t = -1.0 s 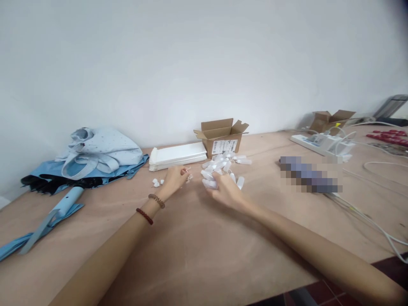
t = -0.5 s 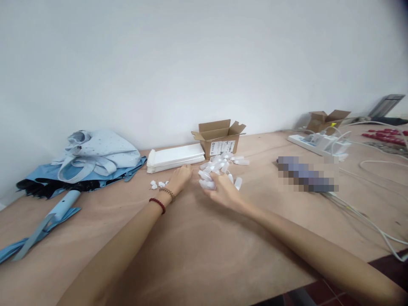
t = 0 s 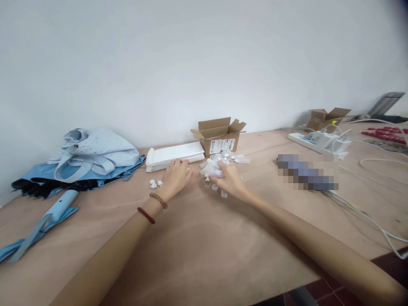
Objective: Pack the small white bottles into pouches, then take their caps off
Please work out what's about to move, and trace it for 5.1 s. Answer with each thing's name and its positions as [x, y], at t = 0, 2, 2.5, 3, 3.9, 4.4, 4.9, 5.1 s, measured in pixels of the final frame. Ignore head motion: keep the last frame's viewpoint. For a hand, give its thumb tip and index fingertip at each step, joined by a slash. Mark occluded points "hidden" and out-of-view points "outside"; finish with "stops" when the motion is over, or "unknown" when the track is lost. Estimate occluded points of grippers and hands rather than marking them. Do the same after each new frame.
left hand: [192, 170]/[188, 163] [205, 180]/[201, 180] [200, 171]/[199, 170] [187, 160]/[192, 156] [166, 165]/[178, 157] [173, 166]/[177, 159] [179, 179]/[182, 178] [162, 167]/[165, 158]

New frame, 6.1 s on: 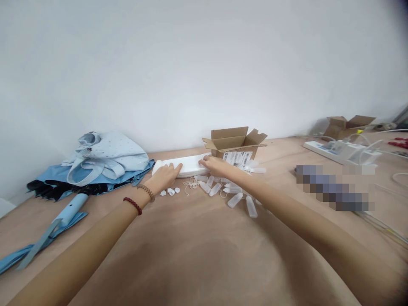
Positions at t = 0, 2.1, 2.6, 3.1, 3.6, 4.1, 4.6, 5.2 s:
left hand: [173, 176]/[181, 167] [173, 194]/[175, 190] [172, 194]/[174, 190] [170, 195]/[172, 191] [196, 198]/[198, 195] [256, 208]/[248, 210] [228, 185]/[226, 183] [236, 177]/[232, 174]

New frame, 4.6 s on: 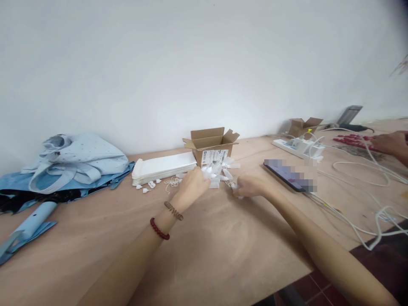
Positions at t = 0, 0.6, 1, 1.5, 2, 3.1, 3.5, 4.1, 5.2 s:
bunch of small white bottles: hidden [219, 169] [196, 191] [189, 206] [194, 211] [197, 210] [198, 208] [197, 208] [195, 212]
left hand: [204, 181]/[203, 179] [211, 172]/[207, 170] [199, 197]/[196, 190] [194, 205]/[192, 203] [202, 219]/[183, 187] [188, 214]/[188, 217] [184, 219]/[184, 224] [188, 218]/[189, 220] [189, 211]/[187, 218]
right hand: [235, 193]/[242, 193] [237, 173]/[237, 173] [198, 191]/[202, 194] [188, 231]/[186, 205] [189, 222]/[185, 213] [193, 213]/[195, 211] [198, 209]/[196, 207] [197, 208]/[193, 206] [195, 206]/[194, 206]

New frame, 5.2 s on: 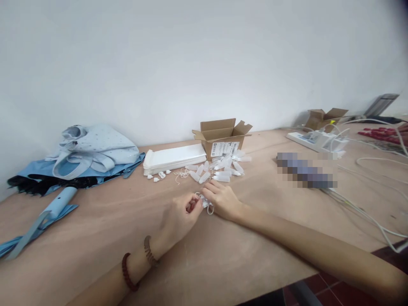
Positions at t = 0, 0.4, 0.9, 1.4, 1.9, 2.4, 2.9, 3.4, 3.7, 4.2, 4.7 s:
left hand: [200, 200]/[198, 207] [197, 202]/[196, 206] [199, 211]/[200, 214] [195, 206]/[196, 209] [198, 206]/[198, 207] [194, 205]/[194, 210] [195, 205]/[192, 207] [195, 207]/[195, 200] [194, 206]/[194, 205] [186, 190]/[185, 193] [197, 204]/[196, 202]
right hand: [205, 196]/[204, 196] [207, 197]/[205, 196] [210, 191]/[208, 192] [208, 196]/[203, 190] [204, 205]/[201, 192] [201, 208]/[205, 195] stops

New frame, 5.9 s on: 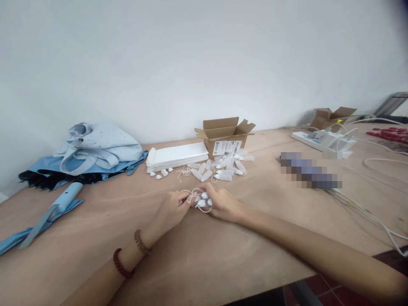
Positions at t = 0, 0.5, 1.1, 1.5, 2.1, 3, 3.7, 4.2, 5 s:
handful of white bottle caps: [180, 202] [181, 204] hidden hidden [183, 203] [184, 204] [183, 202] [183, 203] [172, 197]
left hand: [195, 195]/[190, 209] [198, 197]/[192, 211] [199, 196]/[192, 212] [195, 196]/[191, 210] [199, 206]/[196, 207] [199, 201]/[195, 212] [197, 199]/[190, 211] [197, 199]/[189, 212] [181, 184]/[181, 190]

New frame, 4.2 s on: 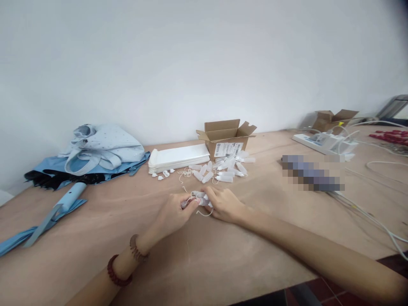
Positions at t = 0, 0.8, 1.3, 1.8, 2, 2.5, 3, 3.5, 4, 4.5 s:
handful of white bottle caps: [185, 203] [174, 198] [190, 207] [189, 208] [185, 204] [183, 203] [180, 211] [180, 213] [181, 214] [178, 205]
left hand: [199, 200]/[191, 212] [183, 184]/[183, 190] [202, 205]/[204, 203] [202, 206]/[204, 208] [198, 202]/[200, 202] [196, 198]/[193, 207] [194, 190]/[194, 209] [197, 192]/[191, 209] [195, 195]/[192, 211] [185, 188]/[186, 199]

